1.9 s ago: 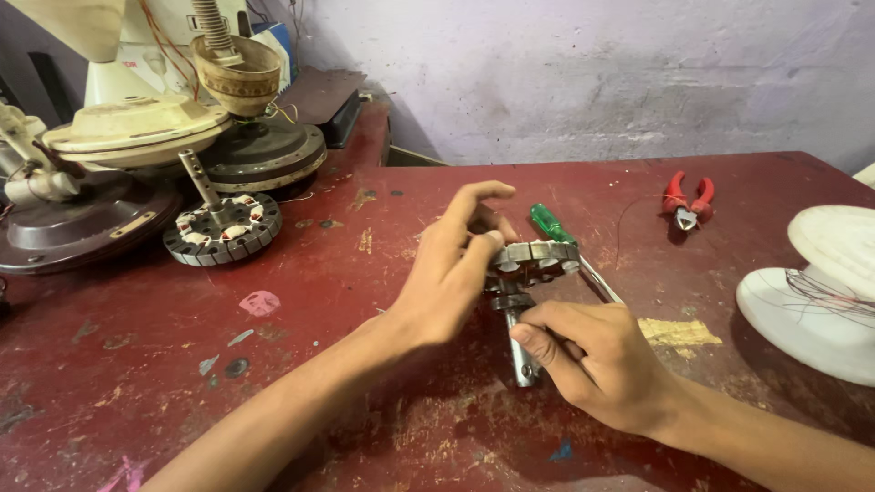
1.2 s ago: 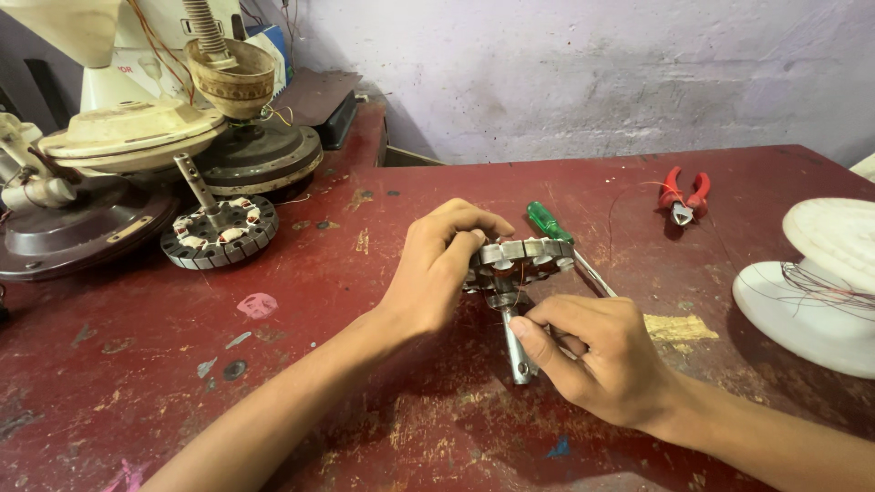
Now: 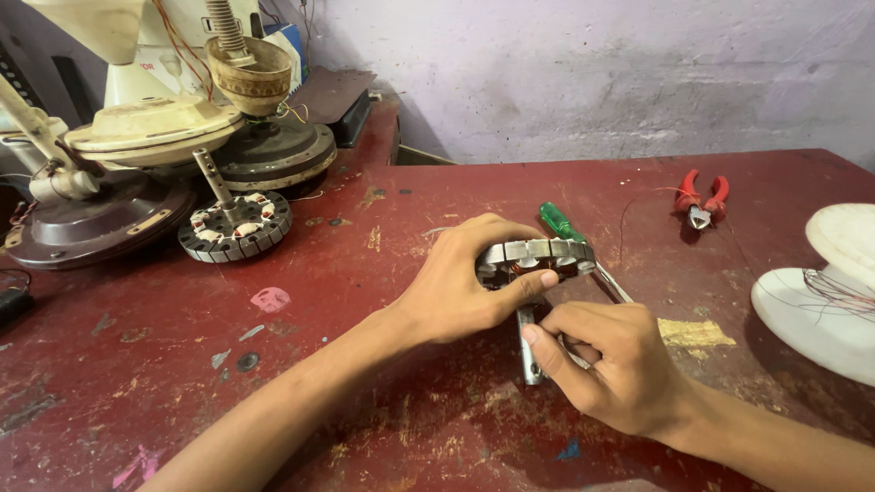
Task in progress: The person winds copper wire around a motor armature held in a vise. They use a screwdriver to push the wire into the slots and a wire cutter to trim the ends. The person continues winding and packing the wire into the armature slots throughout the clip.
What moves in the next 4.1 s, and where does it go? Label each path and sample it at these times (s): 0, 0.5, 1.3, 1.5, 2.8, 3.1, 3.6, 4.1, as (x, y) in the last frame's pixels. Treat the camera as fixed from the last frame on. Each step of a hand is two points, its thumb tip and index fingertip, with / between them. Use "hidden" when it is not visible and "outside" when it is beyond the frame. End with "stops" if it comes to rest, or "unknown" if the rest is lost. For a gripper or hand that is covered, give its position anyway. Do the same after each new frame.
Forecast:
thin copper wire strand: (532, 317) (536, 330) (538, 347) (539, 347) (539, 355) (540, 360) (535, 372) (535, 378)
right hand: (534, 339)/(544, 352) (543, 349)/(560, 369) (551, 372)/(578, 388) (549, 372)/(582, 386) (551, 384)/(581, 392) (553, 391)/(575, 395) (547, 403)/(585, 408) (547, 413)/(585, 415)

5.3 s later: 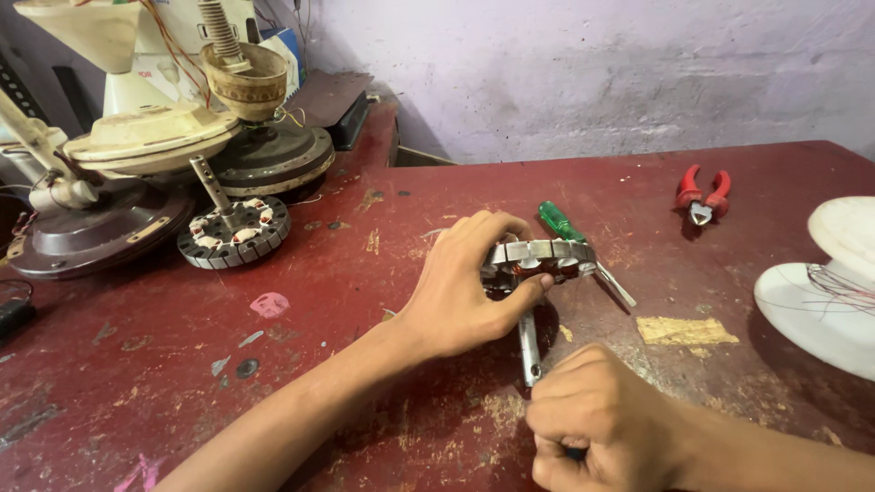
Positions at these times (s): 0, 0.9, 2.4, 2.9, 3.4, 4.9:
thin copper wire strand: (526, 380) (522, 388) (519, 402) hidden hidden (538, 217)
left hand: (541, 284)/(523, 238) (557, 302)/(529, 245) (540, 279)/(516, 251) (539, 281)/(516, 253) (517, 303)/(521, 247) (520, 316)/(534, 217)
right hand: (545, 454)/(585, 447) (532, 476)/(580, 464) outside unknown

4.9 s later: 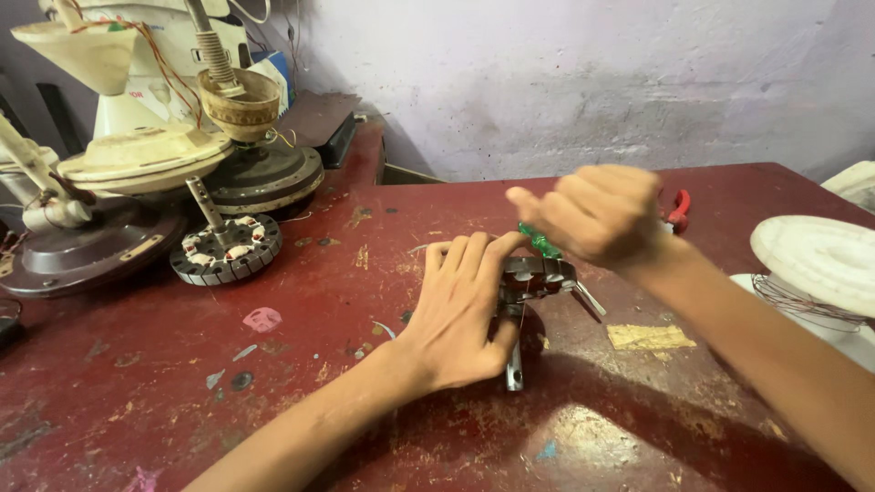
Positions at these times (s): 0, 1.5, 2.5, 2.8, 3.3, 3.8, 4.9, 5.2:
thin copper wire strand: (518, 232) (533, 242) (544, 246) (546, 242) (550, 238) (546, 242) stops
left hand: (503, 326)/(514, 233) (527, 319)/(539, 241) (522, 324)/(542, 250) (535, 315)/(540, 248) (530, 307)/(532, 241) (526, 294)/(522, 255) (531, 287)/(526, 254) (523, 291)/(523, 256)
right hand: (521, 196)/(572, 228) (516, 208)/(572, 230) (525, 215)/(570, 234) (533, 208)/(575, 228) (547, 205)/(579, 225) (547, 210)/(566, 225) (551, 202)/(530, 211) (552, 239)/(559, 259)

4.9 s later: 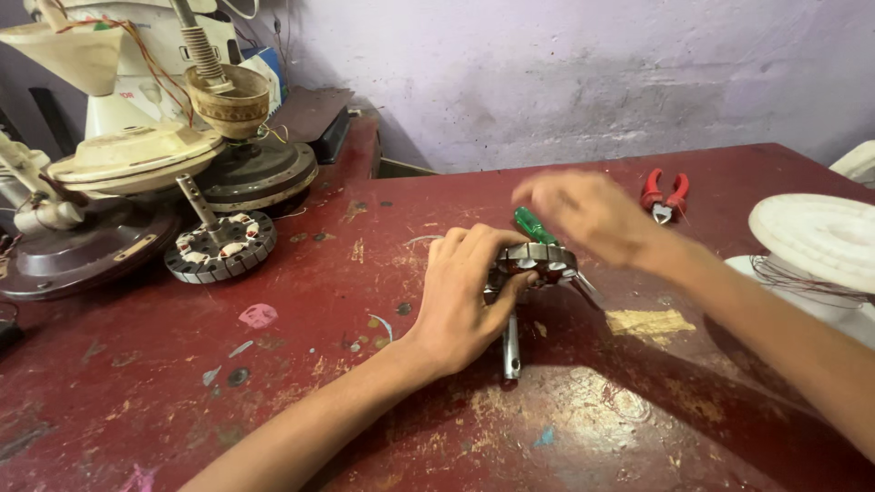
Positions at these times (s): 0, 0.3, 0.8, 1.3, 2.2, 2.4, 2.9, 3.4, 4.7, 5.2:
thin copper wire strand: (546, 234) (547, 235) (527, 259) (501, 313) (514, 267) (510, 268) (513, 289) (519, 310) (496, 362) hidden
left hand: (529, 276)/(523, 243) (520, 281)/(520, 245) (514, 287)/(514, 215) (513, 289)/(531, 240) (510, 300)/(510, 232) (512, 300)/(508, 231) (508, 305)/(510, 250) (504, 313)/(513, 226) (503, 319)/(511, 236) (498, 322)/(509, 231)
right hand: (547, 190)/(527, 200) (549, 227)/(557, 248) (528, 264)/(538, 259) (504, 333)/(503, 338) (531, 283)/(530, 282) (525, 288)/(522, 285) (518, 298)/(526, 303) (515, 329)/(525, 334) (501, 391)/(527, 393) (588, 220)/(584, 224)

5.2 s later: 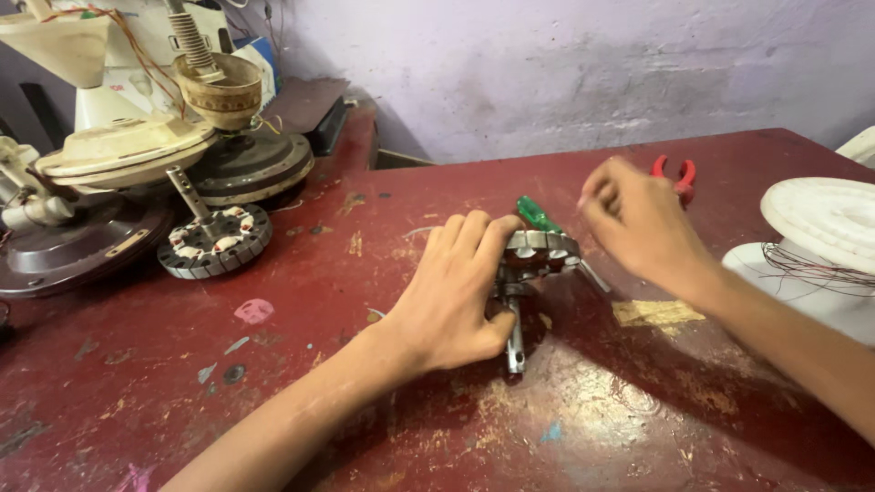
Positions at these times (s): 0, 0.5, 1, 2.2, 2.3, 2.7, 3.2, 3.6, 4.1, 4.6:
green-handled screwdriver: (555, 232) (571, 225) (704, 163) (647, 223) (627, 266) (621, 288) (610, 280) (643, 77) (607, 123) (592, 113)
left hand: (501, 314)/(511, 221) (505, 317)/(511, 224) (504, 314)/(500, 213) (511, 329)/(517, 220) (511, 329)/(520, 220) (510, 324)/(524, 216) (507, 323)/(520, 220) (516, 314)/(522, 218) (507, 316)/(516, 216) (496, 316)/(504, 218)
right hand: (592, 209)/(587, 214) (575, 230)/(575, 240) (638, 181)/(624, 194) (570, 236)/(587, 247) (558, 248)/(578, 253) (544, 265)/(571, 268) (542, 280)/(560, 265) (592, 102)/(585, 134) (568, 149)/(563, 173) (545, 155)/(543, 182)

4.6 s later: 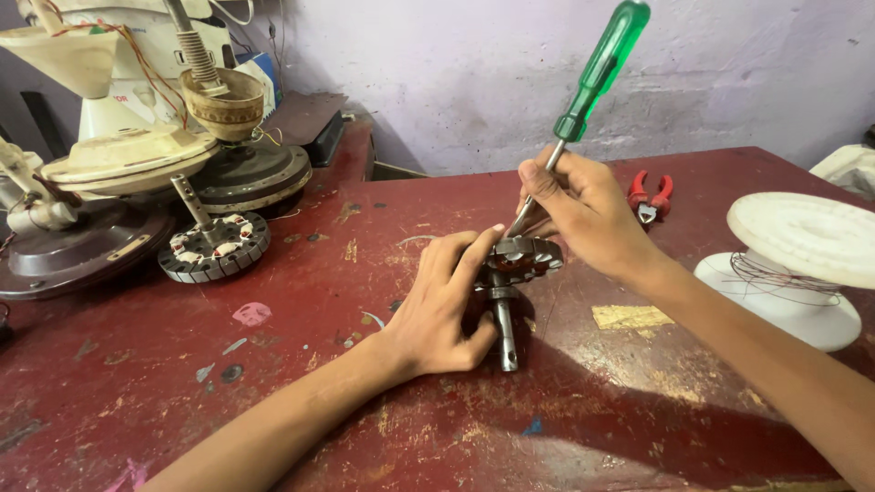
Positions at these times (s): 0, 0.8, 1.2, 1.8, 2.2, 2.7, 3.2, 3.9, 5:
green-handled screwdriver: (569, 130) (557, 132) (570, 130) (572, 138) (571, 146) (548, 175) stops
right hand: (532, 168)/(530, 194) (538, 167)/(526, 206) (540, 169)/(528, 203) (541, 173)/(529, 207) (541, 177)/(528, 208) (509, 229)/(514, 235) (512, 216)/(517, 234) (506, 220)/(510, 235) (504, 228)/(506, 233)

